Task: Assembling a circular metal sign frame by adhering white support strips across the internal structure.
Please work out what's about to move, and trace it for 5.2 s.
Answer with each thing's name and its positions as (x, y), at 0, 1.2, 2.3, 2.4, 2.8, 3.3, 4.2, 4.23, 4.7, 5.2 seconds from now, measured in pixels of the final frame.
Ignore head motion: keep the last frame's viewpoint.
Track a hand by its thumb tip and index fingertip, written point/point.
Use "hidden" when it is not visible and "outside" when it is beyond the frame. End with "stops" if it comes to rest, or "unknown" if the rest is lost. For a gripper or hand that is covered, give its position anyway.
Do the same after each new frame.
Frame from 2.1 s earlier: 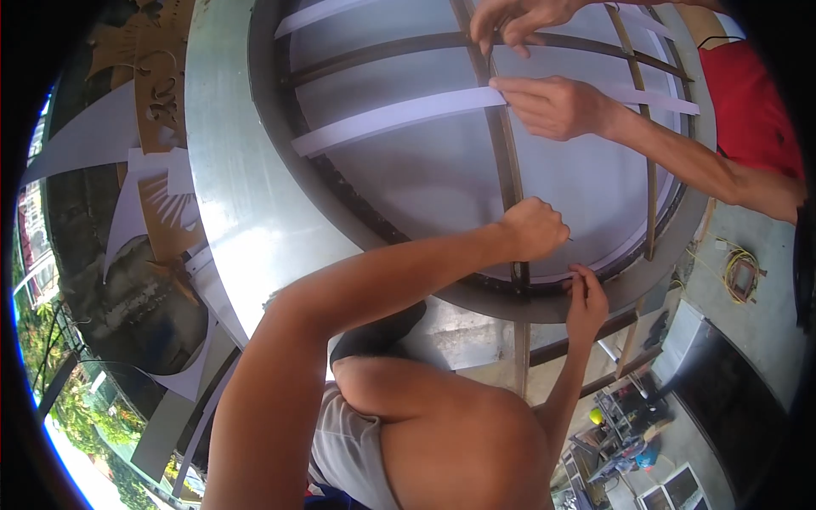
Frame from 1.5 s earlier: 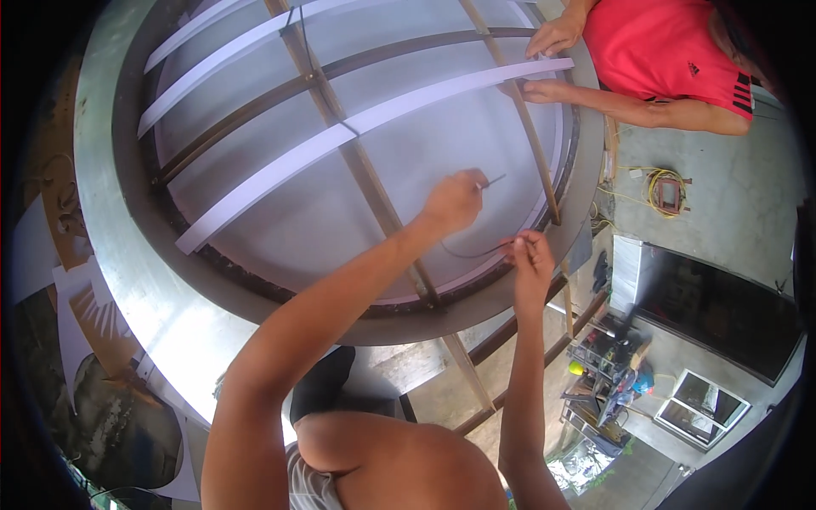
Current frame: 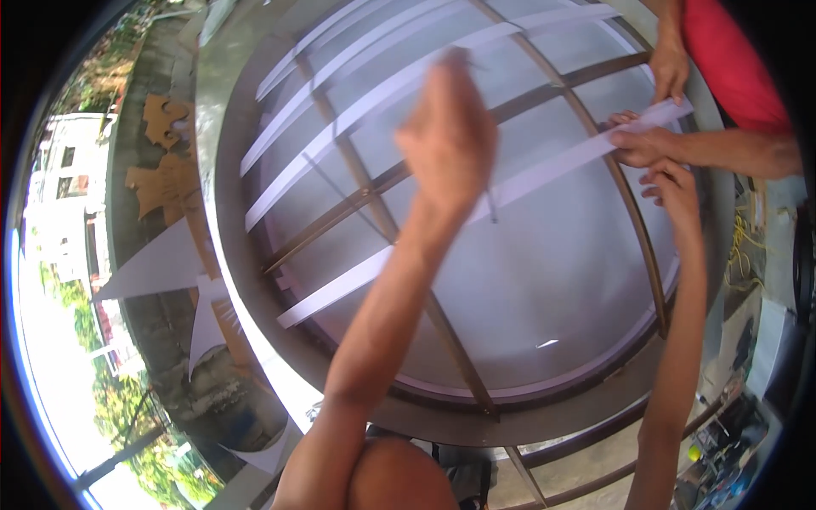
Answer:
black zip tie: (491, 204) hidden (626, 170) (630, 164) (575, 135) (571, 131) (610, 196) (611, 197) (578, 153) (500, 79)
left hand: (452, 75)/(466, 50) (548, 150)/(538, 150) (540, 150)/(537, 149) (545, 147)/(542, 147) (560, 122)/(557, 129) (560, 115)/(556, 120) (554, 142)/(546, 139) (556, 138)/(547, 136) (652, 140)/(647, 142) outside
right hand: (653, 176)/(647, 178) (583, 170)/(563, 163) (660, 176)/(652, 173) (659, 161)/(653, 155) (593, 114)/(591, 108) (588, 121)/(590, 114) (664, 169)/(664, 167) (668, 170)/(668, 168) (639, 191)/(646, 176) (628, 187)/(621, 183)

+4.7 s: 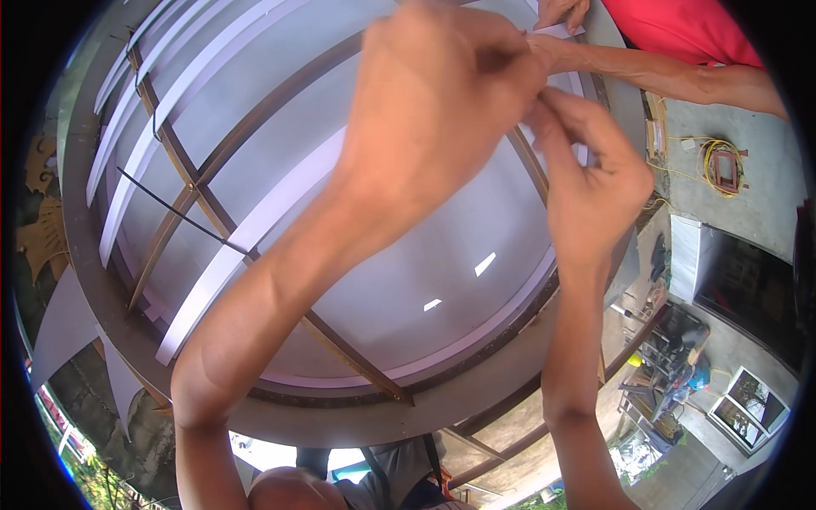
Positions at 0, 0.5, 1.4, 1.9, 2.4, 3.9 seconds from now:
black zip tie: (436, 81) outside (389, 143) (469, 96) (542, 102) hidden
right hand: (526, 111)/(534, 92) (509, 117)/(500, 115) (448, 98)/(429, 108) (485, 115)/(486, 121) (580, 102)/(565, 84) (528, 78)/(514, 68)

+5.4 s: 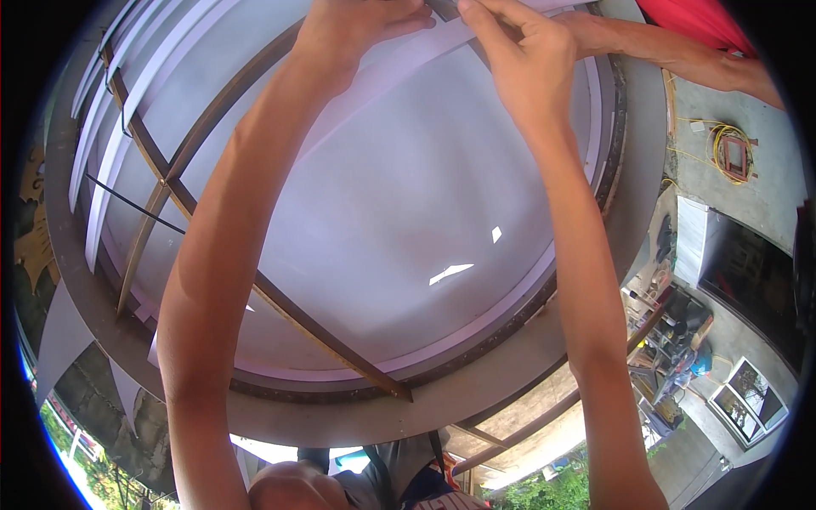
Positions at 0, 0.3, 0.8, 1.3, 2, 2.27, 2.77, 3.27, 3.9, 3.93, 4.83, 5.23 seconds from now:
black zip tie: hidden hidden hidden hidden (436, 37) (420, 29) (419, 33) (435, 21) (433, 25) (435, 26) (424, 14) (426, 21)
left hand: outside/(416, 0) outside (435, 3)/(442, 0) outside/(426, 3) (364, 0)/(363, 10) (397, 8)/(400, 15) outside outside outside outside outside (428, 9)/(418, 10)
right hand: (464, 7)/(467, 10) (460, 12)/(462, 9) (466, 10)/(467, 11) (445, 12)/(449, 6) (428, 8)/outside (433, 10)/outside (417, 12)/(421, 2) (441, 7)/outside (428, 7)/outside (431, 7)/outside (447, 15)/(448, 7) (451, 12)/(449, 3)

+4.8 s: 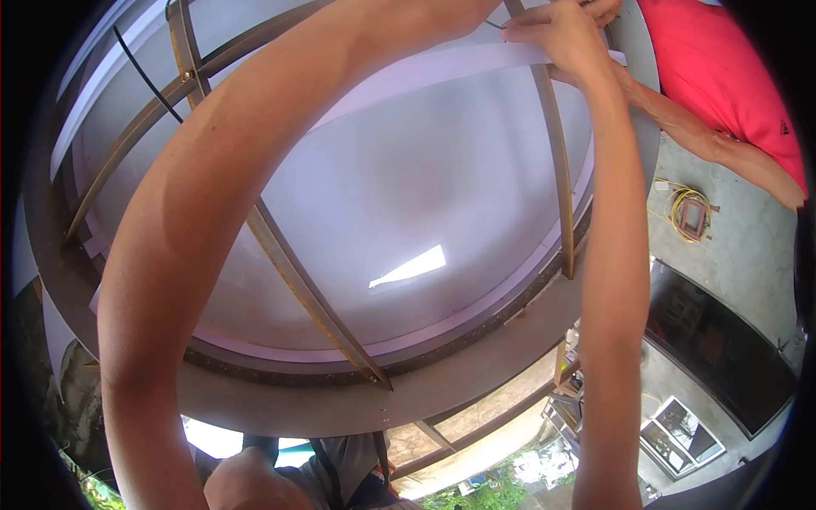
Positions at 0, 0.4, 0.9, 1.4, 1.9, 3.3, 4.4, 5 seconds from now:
black zip tie: (497, 25) (493, 32) (489, 39) (513, 38) (511, 36) hidden hidden hidden
left hand: outside (494, 22)/(482, 19) (462, 40)/(444, 50) (447, 36)/(432, 40) (427, 36)/(416, 35) (567, 12)/outside outside (563, 16)/(536, 7)
right hand: (513, 34)/(514, 27) (523, 34)/(522, 25) (508, 36)/(509, 30) (515, 33)/(524, 29) (537, 42)/(528, 33) (529, 33)/(531, 24) (535, 58)/(528, 43) (515, 64)/(511, 40)

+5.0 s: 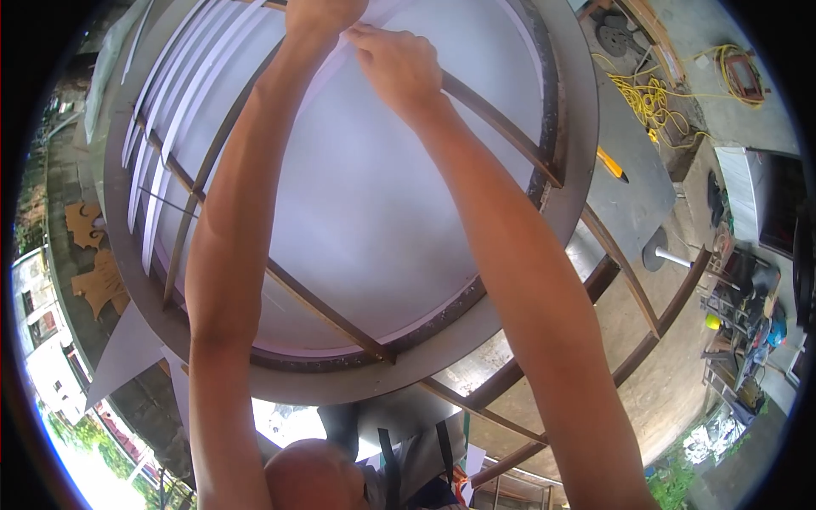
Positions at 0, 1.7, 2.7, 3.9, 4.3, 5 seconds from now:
left hand: outside (190, 367)/(167, 356) (257, 353)/(243, 351) (249, 353)/(237, 352) stops
right hand: (367, 49)/(353, 36) (332, 448)/(334, 447) (349, 353)/(355, 357) (375, 362)/(371, 345) (369, 366)/(374, 357) (348, 373)/(351, 358)

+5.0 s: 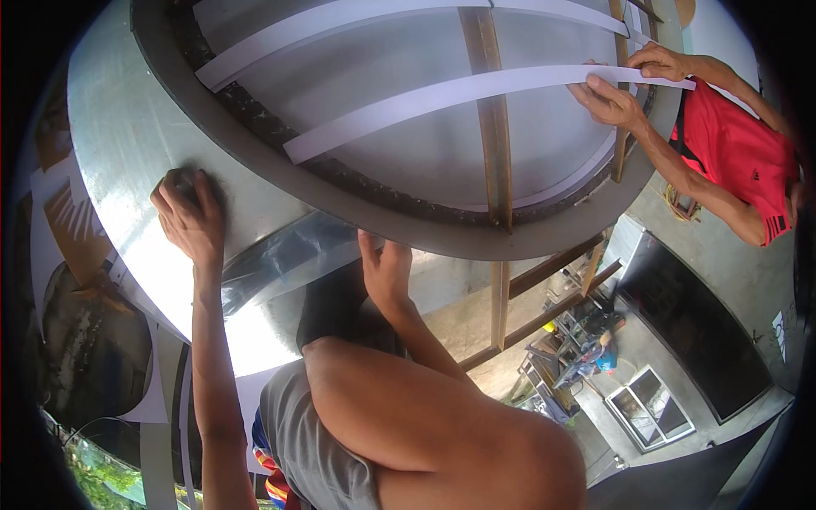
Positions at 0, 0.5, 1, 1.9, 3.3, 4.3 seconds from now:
left hand: (199, 172)/(175, 169) (197, 176)/(175, 170) (196, 173)/(175, 169) (191, 168)/(169, 168) (334, 20)/outside (337, 25)/outside
right hand: (361, 235)/(372, 216) (362, 239)/(377, 211) (366, 230)/(378, 206) (379, 230)/(379, 216) stops

